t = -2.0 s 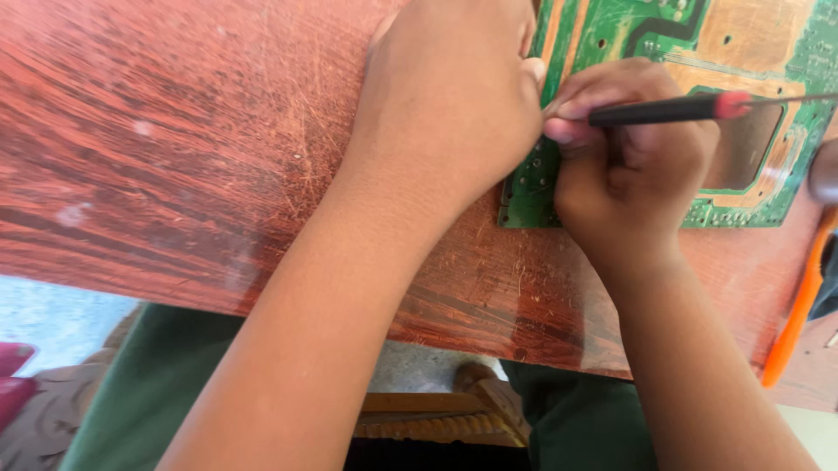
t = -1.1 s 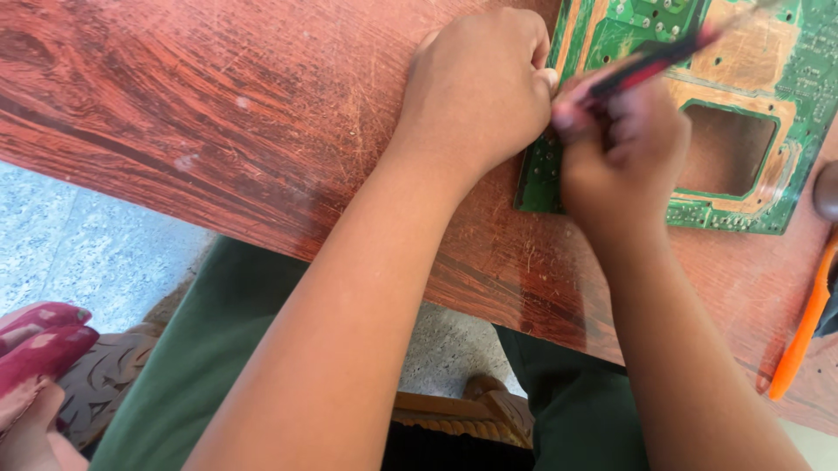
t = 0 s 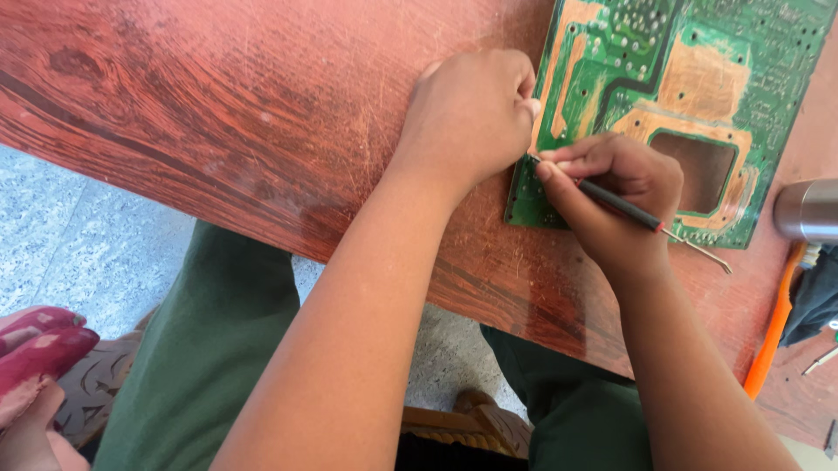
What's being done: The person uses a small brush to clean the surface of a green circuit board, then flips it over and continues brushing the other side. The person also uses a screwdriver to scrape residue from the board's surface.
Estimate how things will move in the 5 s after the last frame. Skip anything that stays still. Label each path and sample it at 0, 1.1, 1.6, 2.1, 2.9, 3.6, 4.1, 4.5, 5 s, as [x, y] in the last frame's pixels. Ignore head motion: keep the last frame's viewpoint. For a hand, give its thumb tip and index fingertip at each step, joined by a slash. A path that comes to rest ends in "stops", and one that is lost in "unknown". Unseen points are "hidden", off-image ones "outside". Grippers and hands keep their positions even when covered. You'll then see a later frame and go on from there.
green circuit board: [687, 72] [671, 88] [674, 83] [669, 74] [638, 95] [640, 103] [641, 102] [646, 107] [653, 113]
black and red double-ended scraper tool: [618, 204] [626, 204] [631, 190] [648, 168] [646, 129] [647, 140] [638, 138] [660, 131] [626, 182]
left hand: [527, 100]/[520, 99] [535, 106]/[523, 105] [532, 111]/[522, 105] [531, 115]/[520, 111] [536, 115]/[527, 98] stops
right hand: [545, 168]/[568, 176] [546, 177]/[570, 190] [545, 157]/[564, 167] [566, 179]/[591, 134] [555, 153]/[603, 139] [558, 150]/[586, 154] [548, 160]/[573, 163] [572, 161]/[596, 153] [542, 172]/[573, 181]

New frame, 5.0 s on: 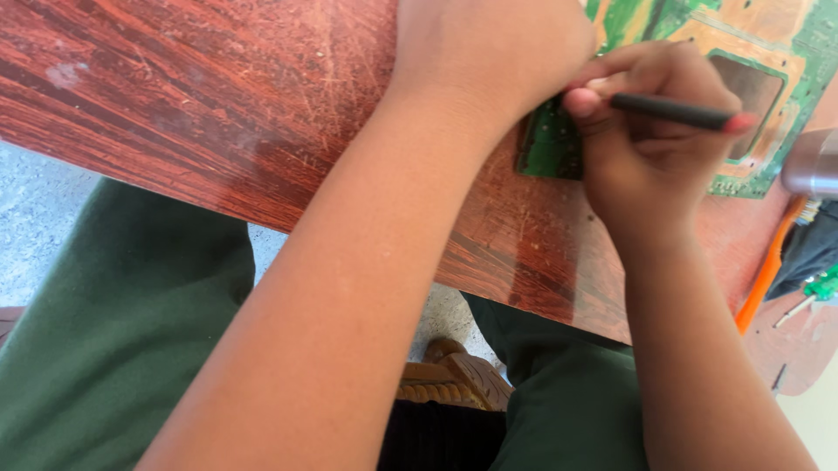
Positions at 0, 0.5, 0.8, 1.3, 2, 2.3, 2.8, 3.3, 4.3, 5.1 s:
green circuit board: [714, 26] [734, 10] [706, 10] outside outside outside outside outside outside [652, 6]
black and red double-ended scraper tool: [677, 113] [666, 95] [677, 96] [671, 91] [647, 202] [637, 203] [639, 202] [666, 196] [693, 203] [680, 217]
left hand: [564, 19]/[548, 20] [566, 20]/[547, 12] [583, 22]/outside [563, 30]/[544, 23] [571, 12]/[557, 5] [563, 9]/[554, 5] [563, 21]/[554, 16] [567, 16]/[549, 18] [561, 29]/[539, 25] [542, 40]/[540, 11]
right hand: [570, 96]/[606, 111] [580, 83]/[613, 90] [590, 81]/[606, 93] [597, 92]/[606, 112] [578, 149]/[593, 135] [574, 133]/[597, 139] [568, 117]/[608, 141] [578, 120]/[618, 141] [583, 121]/[622, 137] [560, 124]/[601, 139]

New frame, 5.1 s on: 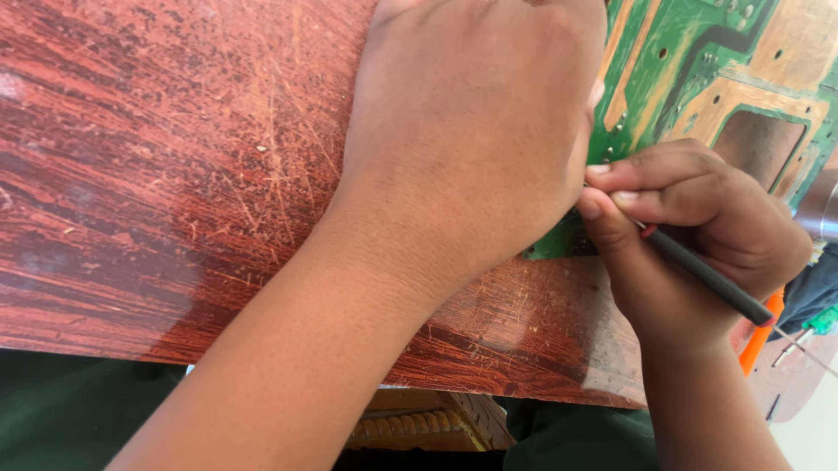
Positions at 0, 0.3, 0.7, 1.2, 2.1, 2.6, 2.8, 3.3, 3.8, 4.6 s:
green circuit board: [733, 59] [760, 58] [829, 49] outside outside outside outside outside outside outside
black and red double-ended scraper tool: [707, 275] [673, 272] [638, 268] [762, 250] [598, 281] [730, 386] [730, 386] [730, 386] [722, 386] [742, 356]
left hand: [565, 86]/[564, 48] [595, 85]/[567, 41] [589, 74]/[563, 73] [598, 65]/[579, 46] [648, 142]/outside [593, 153]/outside [600, 159]/[718, 3] [572, 138]/[669, 6] [563, 150]/[668, 10] [586, 160]/[697, 15]
right hand: [579, 184]/[632, 212] [565, 183]/[612, 205] [590, 182]/[641, 211] [779, 198]/[815, 202] [743, 251]/[830, 295] outside unknown

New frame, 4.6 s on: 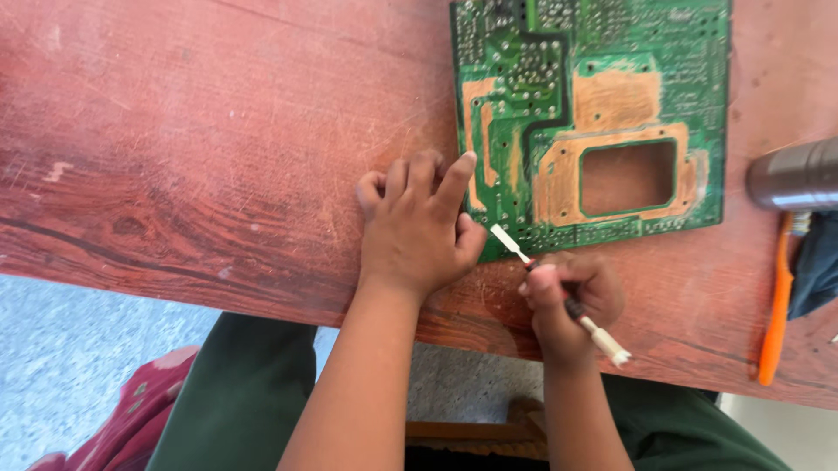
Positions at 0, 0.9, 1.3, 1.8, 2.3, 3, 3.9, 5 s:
green circuit board: [592, 79] [581, 99] [581, 114] [580, 117] [583, 117] [580, 92] [607, 52] [551, 136]
black and red double-ended scraper tool: [560, 293] [524, 310] [521, 312] [517, 305] [516, 312] [556, 302] [619, 337] outside
left hand: [463, 219]/[467, 157] [469, 204]/[465, 166] [468, 204]/[464, 169] [469, 203]/[463, 166] [470, 201]/[463, 164] [469, 199]/[460, 161] [473, 204]/[452, 148] [406, 249]/[385, 213]
right hand: [542, 269]/[563, 273] [498, 277]/[518, 285] [495, 274]/[512, 282] [495, 270]/[514, 279] [488, 274]/[504, 279] [541, 267]/[543, 278] [658, 303]/[616, 328] outside

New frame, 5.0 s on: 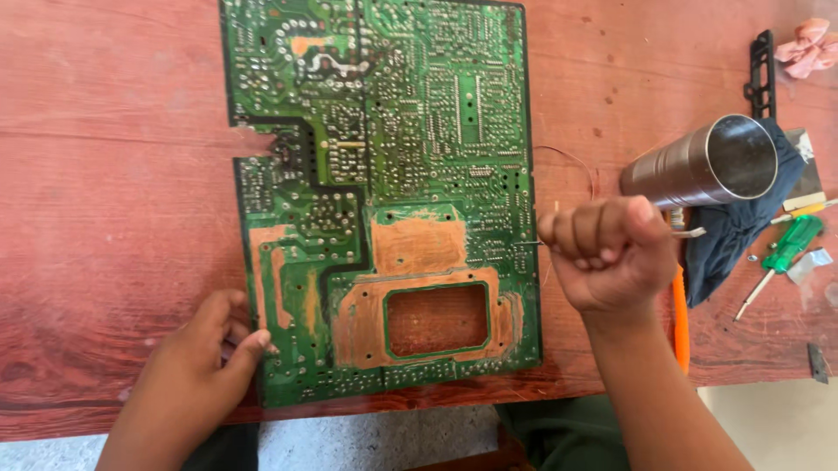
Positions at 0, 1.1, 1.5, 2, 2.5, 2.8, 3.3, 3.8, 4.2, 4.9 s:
green circuit board: [389, 196] [380, 214] [350, 213] [343, 221] [356, 219] [360, 202] [380, 207] [403, 221] stops
black and red double-ended scraper tool: [609, 238] [495, 237] [469, 217] [458, 223] [434, 215] [452, 210] [479, 252] [409, 167] [421, 191] [457, 273]
left hand: [263, 333]/[246, 303] [397, 378]/[317, 294] [385, 385]/[305, 289] [377, 373]/[304, 281] [385, 371]/[311, 277] [388, 360]/[315, 267] [381, 357]/[314, 261] [364, 362]/[322, 262] [359, 349]/[328, 250] [354, 352]/[328, 246]
right hand: [644, 206]/[616, 258] [487, 192]/[492, 241] [470, 163]/[475, 215] [437, 170]/[459, 207] [409, 198]/[446, 222] [428, 208]/[468, 222] [443, 231]/[474, 253] [398, 147]/[417, 190] [412, 169]/[429, 205] [450, 285]/[475, 276]

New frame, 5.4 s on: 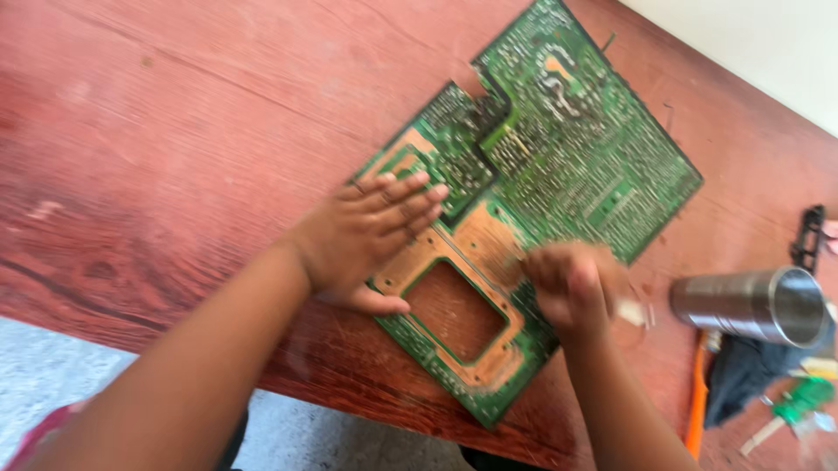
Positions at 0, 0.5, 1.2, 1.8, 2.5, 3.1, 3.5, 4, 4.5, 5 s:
green circuit board: [517, 209] [516, 201] [540, 169] [518, 169] [506, 157] [511, 164] [505, 167] [504, 164] [503, 159] [497, 166]
black and red double-ended scraper tool: [583, 288] [571, 224] [595, 281] [600, 283] [551, 260] [553, 257] [563, 245] [602, 256] [566, 255] [536, 279]
left hand: [408, 304]/[431, 200] [413, 294]/[435, 194] [445, 294]/[450, 184] [482, 352]/[461, 228] [479, 344]/[461, 227] [486, 354]/[470, 230] [479, 352]/[469, 230] [488, 346]/[472, 227] [482, 350]/[465, 223] [484, 362]/[464, 231]
right hand: [575, 237]/[570, 263] [581, 222]/[568, 256] [611, 240]/[586, 280] [589, 263]/[572, 261] [522, 225]/[540, 238] [529, 218]/[542, 233] [540, 209]/[547, 227] [543, 221]/[547, 237] [564, 203]/[575, 226] [548, 227]/[555, 246]

